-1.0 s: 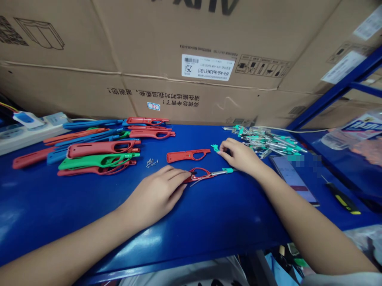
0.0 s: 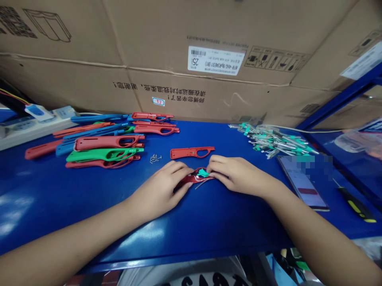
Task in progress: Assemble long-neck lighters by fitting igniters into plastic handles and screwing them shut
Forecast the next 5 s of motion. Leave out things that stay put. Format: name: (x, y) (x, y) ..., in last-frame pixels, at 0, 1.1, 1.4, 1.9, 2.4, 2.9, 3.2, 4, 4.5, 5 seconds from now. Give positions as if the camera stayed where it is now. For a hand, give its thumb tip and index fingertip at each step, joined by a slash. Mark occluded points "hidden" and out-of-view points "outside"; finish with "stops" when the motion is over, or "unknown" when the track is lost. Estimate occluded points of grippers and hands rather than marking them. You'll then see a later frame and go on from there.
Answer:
left hand: (190, 183)/(197, 174) (189, 184)/(195, 178) (190, 184)/(195, 178) (191, 185)/(197, 175) (192, 184)/(193, 178) (188, 184)/(193, 177) (188, 183)/(190, 178) (188, 181)/(192, 175) stops
right hand: (213, 174)/(211, 176) (209, 177)/(207, 180) (212, 179)/(206, 181) (219, 168)/(212, 169) (219, 173)/(219, 177) (212, 185)/(200, 173) (211, 196)/(197, 176) (269, 137)/(267, 136) (270, 137)/(263, 136) (279, 159)/(269, 157)

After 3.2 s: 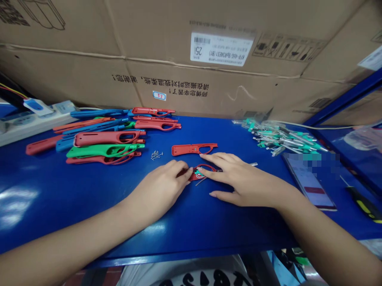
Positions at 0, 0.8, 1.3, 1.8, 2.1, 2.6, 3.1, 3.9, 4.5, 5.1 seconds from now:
red lighter body with metal neck: (195, 175) (195, 173) (195, 175) (195, 173) (195, 174) (195, 173) (195, 174) (187, 179) (191, 178) (191, 178)
small silver igniter: hidden hidden hidden hidden hidden hidden (269, 152) (199, 173) (199, 172) (189, 162)
left hand: (190, 180)/(191, 175) (190, 179)/(194, 172) (189, 179)/(194, 172) (189, 177)/(195, 171) (190, 178)/(195, 171) (189, 178)/(195, 171) (189, 178)/(195, 171) (198, 184)/(205, 170) (196, 178)/(201, 176) (186, 161)/(186, 172)
right hand: (214, 194)/(199, 174) (275, 134)/(272, 132) (275, 134)/(269, 133) (285, 156)/(274, 154) (283, 152)/(272, 147) (287, 155)/(274, 148) (278, 156)/(269, 153) (205, 177)/(204, 173) (208, 172)/(205, 170) (204, 174)/(204, 175)

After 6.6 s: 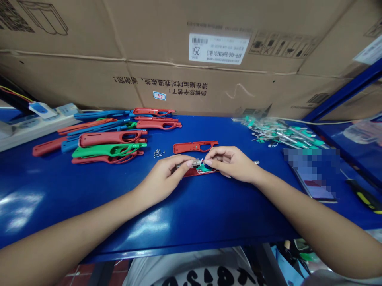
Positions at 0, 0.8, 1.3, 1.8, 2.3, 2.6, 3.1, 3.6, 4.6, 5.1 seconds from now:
small silver igniter: (196, 163) (196, 164) (196, 164) (197, 165) (198, 164) (199, 164) (198, 163) (194, 163) (191, 171) (192, 173)
left hand: (194, 163)/(199, 165) (195, 164)/(201, 164) (195, 165)/(202, 166) (197, 167)/(204, 167) (197, 166)/(203, 165) (197, 166)/(203, 165) (198, 164)/(201, 173) (193, 165)/(192, 162) (188, 174)/(192, 173) (189, 174)/(188, 175)
right hand: (204, 164)/(206, 164) (203, 162)/(205, 163) (203, 163)/(205, 164) (203, 163)/(206, 166) (202, 160)/(208, 166) (200, 161)/(208, 167) (202, 159)/(206, 165) (205, 153)/(203, 156) (204, 172)/(197, 172) (205, 172)/(196, 172)

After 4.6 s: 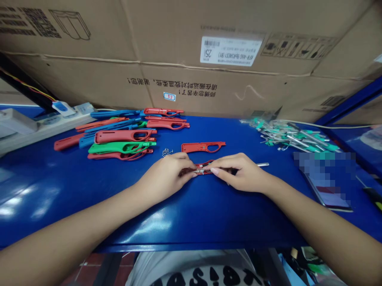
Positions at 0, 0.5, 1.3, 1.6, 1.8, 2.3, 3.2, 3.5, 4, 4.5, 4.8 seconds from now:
red handle cover half: (202, 147) (202, 147) (202, 147) (202, 147) (202, 147) (202, 147) (210, 147) (207, 157) (203, 165) (203, 166) (203, 163)
left hand: (196, 173)/(200, 173) (197, 174)/(196, 174) (197, 173)/(202, 172) (195, 172)/(199, 170) (197, 173)/(203, 169) (200, 179)/(214, 173) (197, 166)/(208, 157) (197, 165)/(203, 154) (197, 173)/(197, 165) (194, 174)/(196, 167) (194, 170)/(196, 164)
right hand: (212, 172)/(205, 172) (213, 172)/(204, 172) (214, 174)/(208, 176) (219, 172)/(212, 171) (221, 172)/(216, 171) (222, 169)/(218, 170) (225, 152)/(226, 152) (224, 153)/(220, 152) (216, 171)/(212, 161) (216, 173)/(210, 162) (217, 170)/(211, 162)

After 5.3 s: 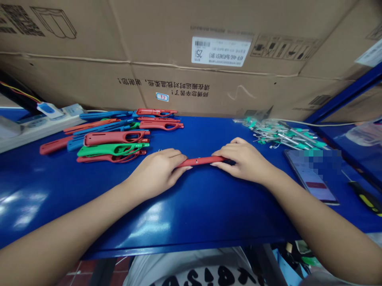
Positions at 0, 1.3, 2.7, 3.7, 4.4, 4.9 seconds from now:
red lighter body with metal neck: (196, 164) (193, 165) (188, 166) (190, 167) (197, 171) (200, 169)
red handle cover half: (196, 160) (193, 161) (188, 163) (190, 163) (197, 168) (200, 165)
teal plastic trigger: hidden hidden (196, 165) (198, 163) (204, 168) (207, 166)
left hand: (190, 168)/(188, 166) (194, 170)/(192, 163) (197, 171)/(186, 182) (195, 171)/(192, 172) (197, 175)/(201, 164) (189, 171)/(195, 161)
right hand: (213, 165)/(213, 159) (214, 165)/(209, 159) (216, 164)/(214, 163) (217, 161)/(215, 158) (219, 167)/(222, 166) (220, 168)/(224, 160)

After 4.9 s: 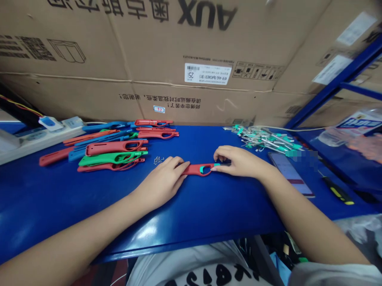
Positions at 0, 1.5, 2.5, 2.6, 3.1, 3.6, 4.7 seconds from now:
black and yellow screwdriver: (337, 191) (266, 146) (190, 156) (189, 156) (190, 156) (203, 146) (224, 142)
small screw: hidden hidden (156, 159) (157, 158) (157, 156) (167, 151) (188, 165)
left hand: (186, 175)/(191, 165) (190, 179)/(194, 169) (183, 184)/(195, 169) (184, 183)/(195, 172) (184, 183)/(195, 171) (189, 181)/(199, 170) (189, 168)/(191, 169)
right hand: (213, 170)/(217, 163) (251, 128)/(241, 132) (187, 153)/(184, 152) (186, 154)/(183, 152) (187, 155)/(184, 153) (207, 135)/(201, 144) (227, 126)/(225, 140)

